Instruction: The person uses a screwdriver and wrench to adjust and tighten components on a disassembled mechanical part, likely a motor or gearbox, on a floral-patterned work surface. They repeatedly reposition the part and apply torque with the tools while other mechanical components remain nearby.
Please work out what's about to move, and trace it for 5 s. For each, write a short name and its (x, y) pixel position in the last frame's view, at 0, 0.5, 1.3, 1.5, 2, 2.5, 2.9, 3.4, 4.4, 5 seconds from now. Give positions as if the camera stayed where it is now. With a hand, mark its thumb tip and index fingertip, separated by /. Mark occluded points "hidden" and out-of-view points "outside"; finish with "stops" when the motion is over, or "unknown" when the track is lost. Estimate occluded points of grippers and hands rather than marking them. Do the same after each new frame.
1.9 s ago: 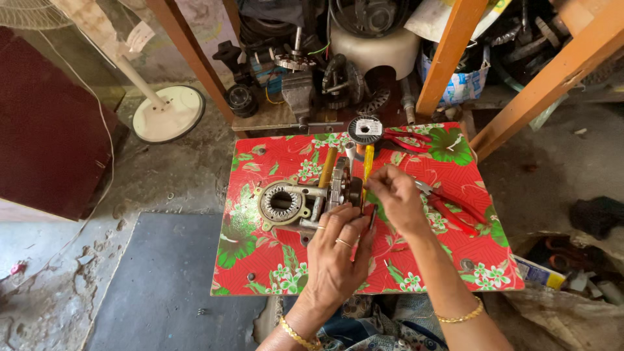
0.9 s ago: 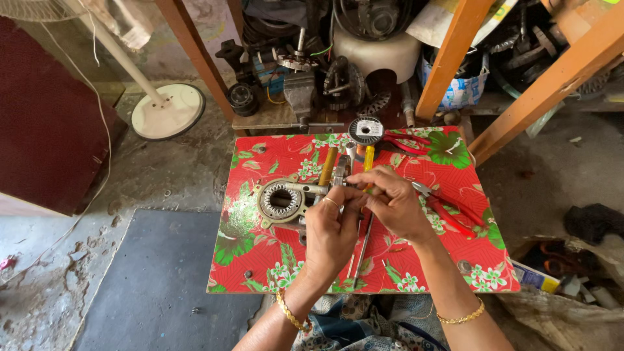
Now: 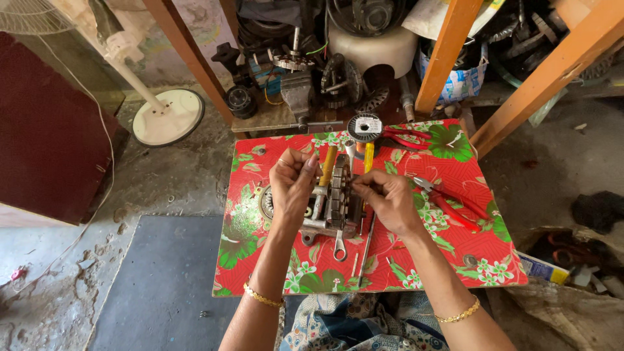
motor stator and gear housing assembly: (325, 205) (325, 205) (325, 205) (325, 205) (325, 205) (325, 205) (325, 205) (309, 203) (328, 213) (328, 213)
left hand: (314, 156)/(313, 164) (321, 163)/(321, 168) (325, 175)/(322, 164) (323, 175)/(320, 166) (321, 178)/(319, 167) (319, 172)/(318, 166) (346, 205)/(340, 185) (352, 221)/(357, 211) (337, 160)/(336, 167) (318, 163)/(320, 169)
right hand: (356, 189)/(355, 187) (373, 172)/(370, 174) (390, 196)/(387, 199) (399, 201)/(396, 201) (389, 214)/(385, 212) (348, 180)/(349, 174) (373, 205)/(372, 202) (365, 208)/(359, 196) (352, 185)/(351, 183) (352, 186)/(352, 186)

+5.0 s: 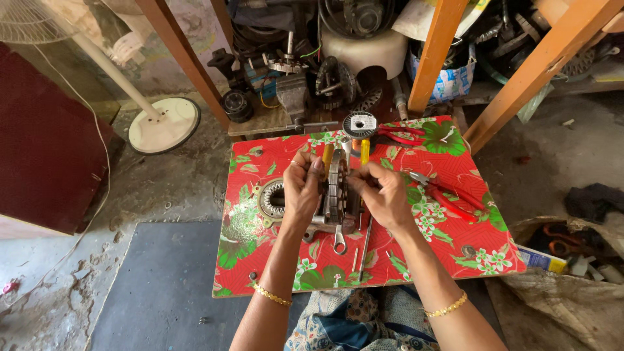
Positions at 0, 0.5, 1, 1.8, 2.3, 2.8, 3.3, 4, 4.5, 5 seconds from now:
motor stator and gear housing assembly: (327, 202) (327, 202) (327, 202) (327, 202) (327, 202) (298, 202) (332, 204) stops
left hand: (318, 158)/(320, 164) (327, 161)/(327, 167) (331, 162)/(329, 166) (333, 163)/(328, 164) (360, 196)/(359, 165) (359, 195)/(359, 188) (338, 175)/(338, 179) (323, 155)/(322, 163) (311, 160)/(312, 165) (324, 159)/(322, 164)
right hand: (351, 178)/(351, 178) (359, 166)/(360, 174) (372, 176)/(371, 180) (364, 180)/(360, 183) (388, 171)/(383, 175) (382, 174)/(376, 174) (357, 177)/(352, 178) (355, 173)/(352, 176) (362, 172)/(360, 178) (379, 174)/(379, 180)

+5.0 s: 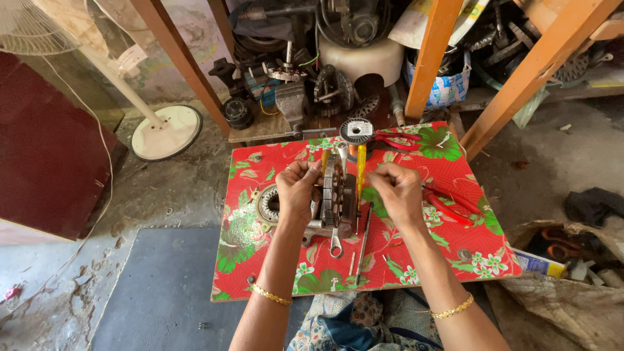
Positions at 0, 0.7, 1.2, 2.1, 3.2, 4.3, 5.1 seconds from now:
motor stator and gear housing assembly: (324, 205) (324, 205) (318, 198) (326, 187) (314, 178) stops
yellow-handled screwdriver: (361, 171) (361, 171) (361, 171) (377, 169) (355, 156) (355, 232) (360, 204)
left hand: (318, 162)/(317, 167) (320, 160)/(321, 162) (356, 214)/(291, 193) (342, 222)/(323, 202) (339, 194)/(296, 165) (335, 179)/(318, 174) (335, 179)/(319, 172)
right hand: (372, 176)/(372, 182) (370, 200)/(371, 202) (356, 183)/(356, 184) (368, 186)/(370, 186) (385, 175)/(403, 167) (365, 193)/(380, 196) (357, 187)/(366, 189)

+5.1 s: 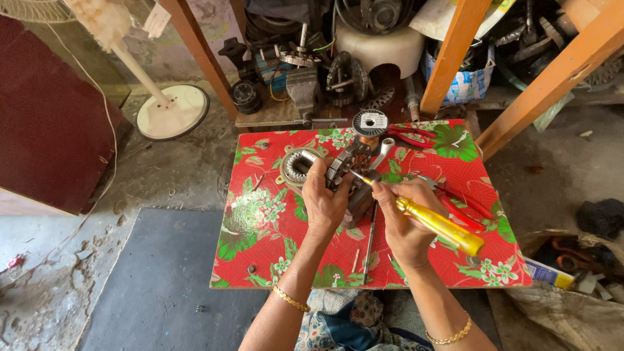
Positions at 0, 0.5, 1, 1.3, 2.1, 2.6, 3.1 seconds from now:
yellow-handled screwdriver: (427, 218) (429, 215) (451, 201) (455, 201) (427, 216) (431, 215) (422, 232)
right hand: (376, 184)/(385, 187) (383, 187)/(389, 188) (405, 175)/(411, 177) (409, 174)/(416, 176) (386, 188)/(393, 191) (390, 190)/(396, 191) (382, 197)/(392, 201)

